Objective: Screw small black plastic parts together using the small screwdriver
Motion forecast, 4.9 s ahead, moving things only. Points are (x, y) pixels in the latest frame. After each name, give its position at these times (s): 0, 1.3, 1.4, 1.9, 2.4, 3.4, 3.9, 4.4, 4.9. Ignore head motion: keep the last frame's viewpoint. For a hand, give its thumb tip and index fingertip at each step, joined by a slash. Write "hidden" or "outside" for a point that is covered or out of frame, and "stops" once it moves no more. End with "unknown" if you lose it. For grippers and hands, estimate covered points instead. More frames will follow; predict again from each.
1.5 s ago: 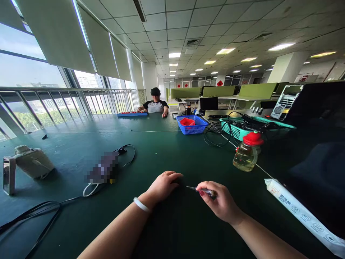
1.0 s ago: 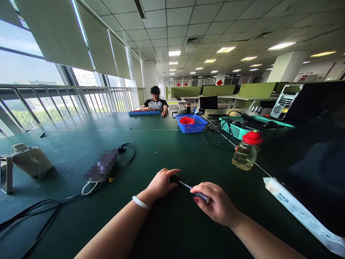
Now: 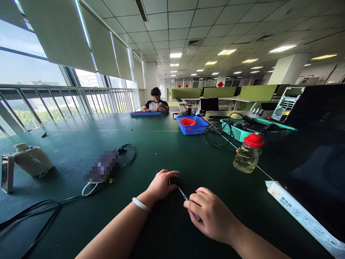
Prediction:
small screwdriver with clear handle: (189, 204) (187, 206) (188, 206) (186, 207) (185, 208) (190, 196) (192, 191) (198, 179) (195, 183)
right hand: (192, 206)/(185, 208) (185, 212)/(185, 212) (185, 210)/(185, 212) (187, 211)/(184, 215) (183, 211)/(182, 214) (185, 194)/(186, 200) (188, 189)/(189, 195) (194, 179)/(194, 179) (194, 180)/(191, 185)

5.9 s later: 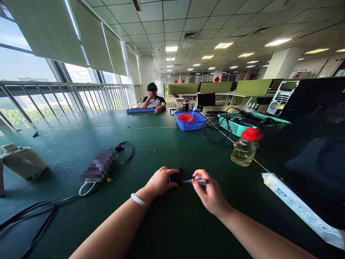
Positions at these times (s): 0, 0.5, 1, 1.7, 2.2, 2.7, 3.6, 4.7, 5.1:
small screwdriver with clear handle: (196, 181) (191, 174) (187, 180) (180, 184) (181, 185) (185, 178) (187, 177) (196, 171) (194, 172)
right hand: (193, 178)/(192, 179) (193, 175)/(192, 163) (192, 181)/(183, 171) (186, 187)/(177, 183) (184, 186)/(175, 181) (188, 179)/(184, 171) (191, 177)/(189, 169) (198, 169)/(199, 160) (195, 173)/(193, 164)

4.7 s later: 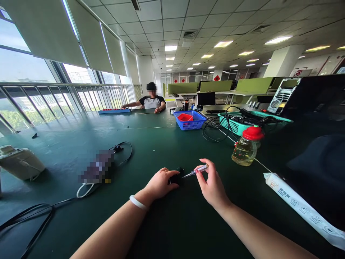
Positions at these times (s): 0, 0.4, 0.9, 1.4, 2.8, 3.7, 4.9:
small screwdriver with clear handle: (196, 171) (193, 173) (191, 177) (190, 175) (198, 167) (205, 169) (202, 172)
small black plastic part: (175, 179) (175, 178) (175, 178) (175, 178) (176, 179) (177, 181) (81, 215)
left hand: (178, 186)/(180, 172) (178, 186)/(180, 172) (178, 186)/(180, 171) (178, 185)/(180, 172) (171, 167)/(171, 171) (180, 184)/(184, 176) (84, 199)/(84, 185)
right hand: (198, 169)/(199, 160) (195, 173)/(193, 164) (193, 178)/(189, 168) (192, 176)/(188, 167) (200, 167)/(202, 165) (210, 165)/(214, 162) (208, 168)/(211, 163)

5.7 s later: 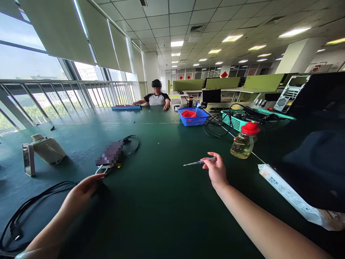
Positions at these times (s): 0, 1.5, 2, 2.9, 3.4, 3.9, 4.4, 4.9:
small black plastic part: hidden (99, 189) (102, 187) (101, 186) (103, 186) (102, 185) (105, 186) (172, 163)
right hand: (204, 158)/(208, 154) (203, 158)/(206, 154) (203, 158)/(206, 153) (203, 158)/(206, 154) (202, 158)/(205, 154) (202, 158)/(205, 154) (202, 158)/(205, 153) (198, 163)/(201, 153)

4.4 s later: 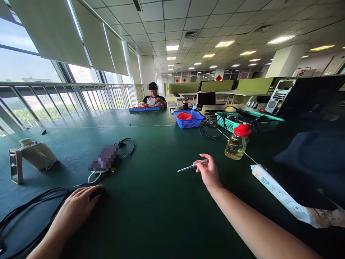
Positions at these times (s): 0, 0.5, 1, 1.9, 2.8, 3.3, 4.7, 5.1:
small screwdriver with clear handle: (194, 165) (190, 164) (187, 172) (180, 171) (180, 180) (187, 172) (186, 174) (181, 180)
small black plastic part: (98, 192) (168, 167) (176, 166) stops
left hand: (99, 195)/(102, 186) (169, 170)/(171, 163) (179, 170)/(180, 159) (177, 169)/(176, 163) stops
right hand: (197, 161)/(200, 156) (192, 166)/(195, 156) (188, 172)/(184, 172) (185, 180)/(179, 183) (180, 184)/(175, 183) (186, 171)/(182, 170) (185, 173)/(180, 173) (183, 181)/(177, 180)

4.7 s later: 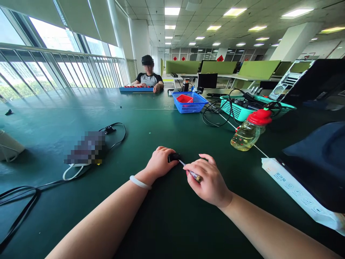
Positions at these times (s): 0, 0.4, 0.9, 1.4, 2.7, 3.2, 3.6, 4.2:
small screwdriver with clear handle: (191, 171) (184, 177) (188, 176) (188, 174) (192, 172) (194, 167) (200, 156) (202, 155)
right hand: (189, 170)/(184, 170) (186, 178)/(178, 178) (188, 176)/(182, 176) (188, 175)/(183, 175) (191, 172)/(185, 173) (194, 168)/(187, 168) (201, 155)/(197, 156) (205, 152)/(202, 153)

